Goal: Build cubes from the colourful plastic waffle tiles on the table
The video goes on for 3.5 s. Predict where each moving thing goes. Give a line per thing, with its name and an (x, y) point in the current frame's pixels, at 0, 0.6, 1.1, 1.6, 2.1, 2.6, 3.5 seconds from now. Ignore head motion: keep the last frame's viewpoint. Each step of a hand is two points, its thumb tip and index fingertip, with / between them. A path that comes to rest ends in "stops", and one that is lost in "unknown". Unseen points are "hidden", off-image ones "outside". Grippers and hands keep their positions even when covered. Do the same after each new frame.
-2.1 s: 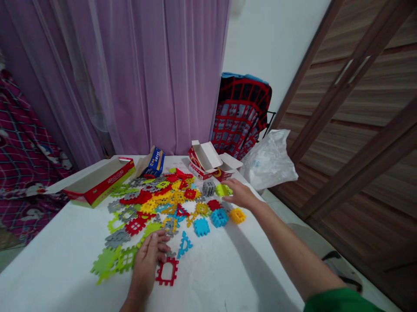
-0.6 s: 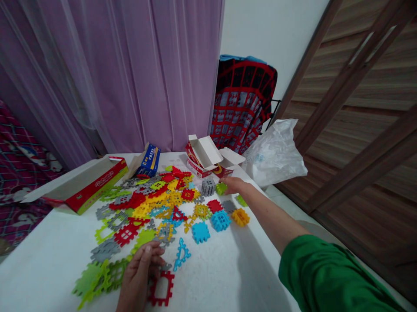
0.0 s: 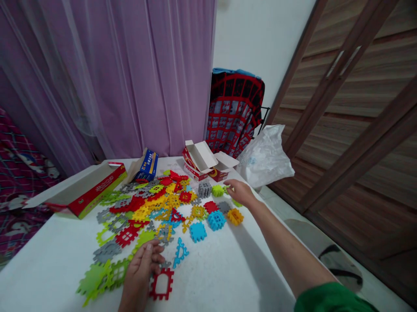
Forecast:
solid lime green square tile: (93, 280) (93, 280) (103, 280) (118, 275) (117, 273) (167, 257) (190, 250)
lime green triangle tile: (100, 283) (100, 283) (98, 285) (98, 274) (98, 264) (97, 255) (97, 255)
left hand: (154, 244)/(158, 243) (151, 261)/(156, 262) (103, 285)/(99, 272) (98, 255)/(94, 242) (121, 280)/(115, 259) (167, 268)/(168, 241) (186, 247)/(184, 254)
right hand: (228, 190)/(221, 185) (192, 254)/(184, 252) (191, 255)/(183, 254) (191, 255)/(184, 254) (191, 255)/(184, 254) (190, 251)/(186, 246) (199, 248)/(196, 230)

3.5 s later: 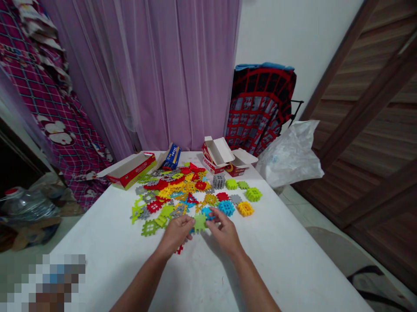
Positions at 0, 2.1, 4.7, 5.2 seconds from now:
solid lime green square tile: (200, 223) (243, 183) stops
right hand: (207, 223)/(206, 210) (247, 190)/(240, 181) (242, 189)/(241, 176) (242, 190)/(239, 179)

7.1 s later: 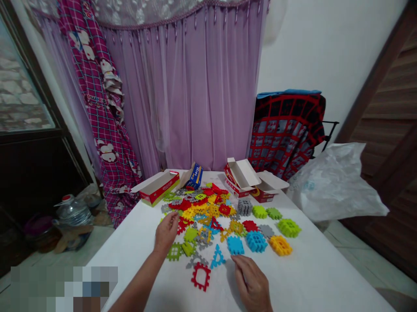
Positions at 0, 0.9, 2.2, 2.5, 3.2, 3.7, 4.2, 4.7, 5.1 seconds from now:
red arch window tile: (201, 276) (201, 276) (201, 276) (201, 276) (204, 266) (199, 267) stops
left hand: (177, 218)/(179, 215) (181, 199)/(178, 197) (196, 201)/(196, 201) (191, 209)/(191, 206) (207, 275)/(212, 252) (202, 261)/(202, 248) stops
right hand: (238, 269)/(231, 259) (202, 188)/(207, 188) (208, 195)/(207, 196) (216, 193)/(217, 192) unknown

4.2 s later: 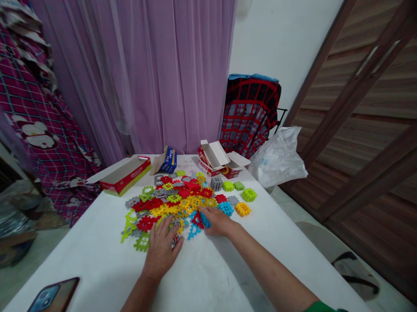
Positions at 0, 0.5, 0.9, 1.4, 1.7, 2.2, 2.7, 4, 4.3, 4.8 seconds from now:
solid blue square tile: (205, 220) (206, 222) (207, 223) (210, 224) (210, 224) (212, 226) (200, 229) (212, 216) stops
blue triangle tile: (194, 231) (194, 231) (194, 231) (188, 226) (185, 224) hidden hidden hidden hidden hidden
lime green triangle tile: (128, 230) (128, 230) (128, 230) (127, 231) (124, 233) (114, 240) stops
left hand: (179, 237)/(179, 227) (178, 237)/(179, 228) (179, 238)/(179, 226) (198, 228)/(202, 219) (186, 228)/(189, 222) (213, 235)/(214, 216) (201, 237)/(201, 223) (215, 223)/(210, 211) (210, 219)/(208, 210) (203, 236)/(199, 221)
right hand: (207, 231)/(198, 208) (208, 233)/(201, 210) (210, 232)/(201, 210) (226, 225)/(220, 221) (229, 229)/(223, 227) (233, 226)/(227, 224) (232, 227)/(226, 225) (238, 221)/(233, 218) stops

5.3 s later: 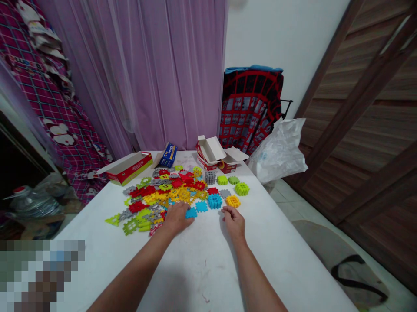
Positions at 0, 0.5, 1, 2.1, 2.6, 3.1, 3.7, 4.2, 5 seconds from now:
solid blue square tile: (191, 213) (189, 212) (200, 205) (202, 206) (185, 215) (186, 216) (200, 203) stops
left hand: (192, 219)/(189, 209) (191, 219)/(188, 209) (201, 212)/(197, 199) (204, 212)/(200, 201) (186, 216)/(185, 209) (186, 224)/(186, 212) (201, 210)/(197, 200) (204, 209)/(201, 201) (204, 211)/(201, 201)

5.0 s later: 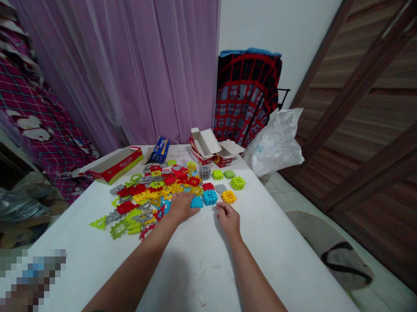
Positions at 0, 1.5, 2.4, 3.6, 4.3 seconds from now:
left hand: (198, 209)/(195, 198) (150, 217)/(153, 213) (148, 215)/(152, 211) stops
right hand: (220, 208)/(216, 205) (207, 213)/(206, 205) (198, 215)/(194, 213) (200, 214)/(197, 212) (198, 209)/(188, 193)

